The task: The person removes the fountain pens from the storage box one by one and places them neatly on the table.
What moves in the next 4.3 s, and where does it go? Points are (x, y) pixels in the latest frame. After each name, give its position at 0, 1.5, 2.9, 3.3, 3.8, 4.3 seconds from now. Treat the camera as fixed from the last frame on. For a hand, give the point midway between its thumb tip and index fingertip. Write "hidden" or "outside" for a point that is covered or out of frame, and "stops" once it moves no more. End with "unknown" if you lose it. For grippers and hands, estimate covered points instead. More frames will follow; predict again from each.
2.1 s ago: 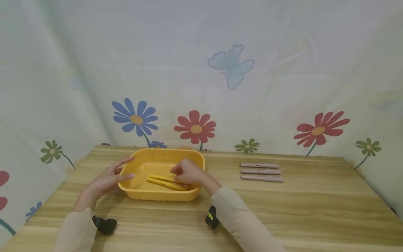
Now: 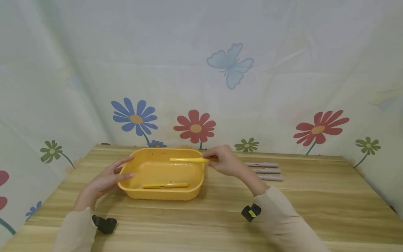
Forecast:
yellow fountain pen: (191, 160) (251, 169) (263, 183) stops
right hand: (200, 159) (257, 170) (267, 182) stops

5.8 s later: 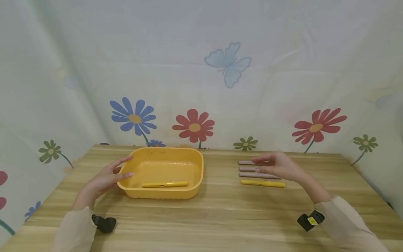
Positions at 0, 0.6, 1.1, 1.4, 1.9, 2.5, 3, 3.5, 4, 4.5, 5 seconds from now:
yellow fountain pen: (165, 184) (165, 184) (165, 184) (165, 184) (165, 184) (165, 184) (164, 185) (166, 174) (178, 163) (206, 159) (230, 163)
right hand: (249, 165) (217, 155) (192, 160) (178, 167) (167, 175) (168, 180) (174, 181) (174, 172) (186, 160) (212, 157) (236, 163)

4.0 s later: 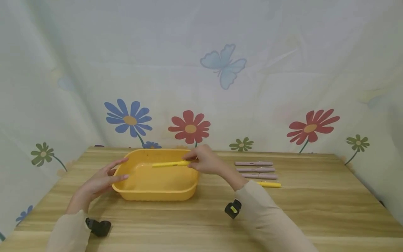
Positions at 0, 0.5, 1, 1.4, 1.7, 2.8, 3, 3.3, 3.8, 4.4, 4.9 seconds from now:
yellow fountain pen: (174, 164) (202, 160) (225, 164) (239, 170) (246, 176) (260, 190) stops
right hand: (182, 161) (207, 158) (231, 164) (243, 170) (250, 176) (263, 187) (262, 188) (261, 190) (261, 191) (261, 190) (262, 183)

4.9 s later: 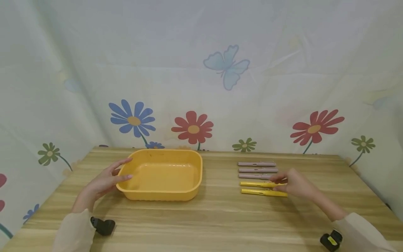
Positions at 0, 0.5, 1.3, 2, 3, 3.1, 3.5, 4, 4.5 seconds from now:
right hand: (265, 184) (249, 176) (204, 169) (167, 176) (165, 189) (165, 191) (165, 190) (165, 187) (166, 185)

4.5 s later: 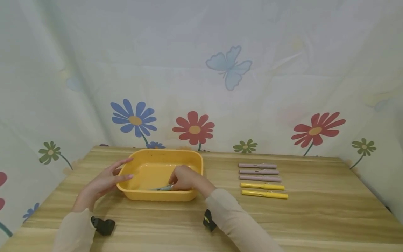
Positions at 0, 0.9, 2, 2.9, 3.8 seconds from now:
light blue fountain pen: (165, 188) (164, 184) (203, 164) (248, 183) (266, 199)
right hand: (167, 185) (172, 181) (211, 165) (255, 184) (271, 200)

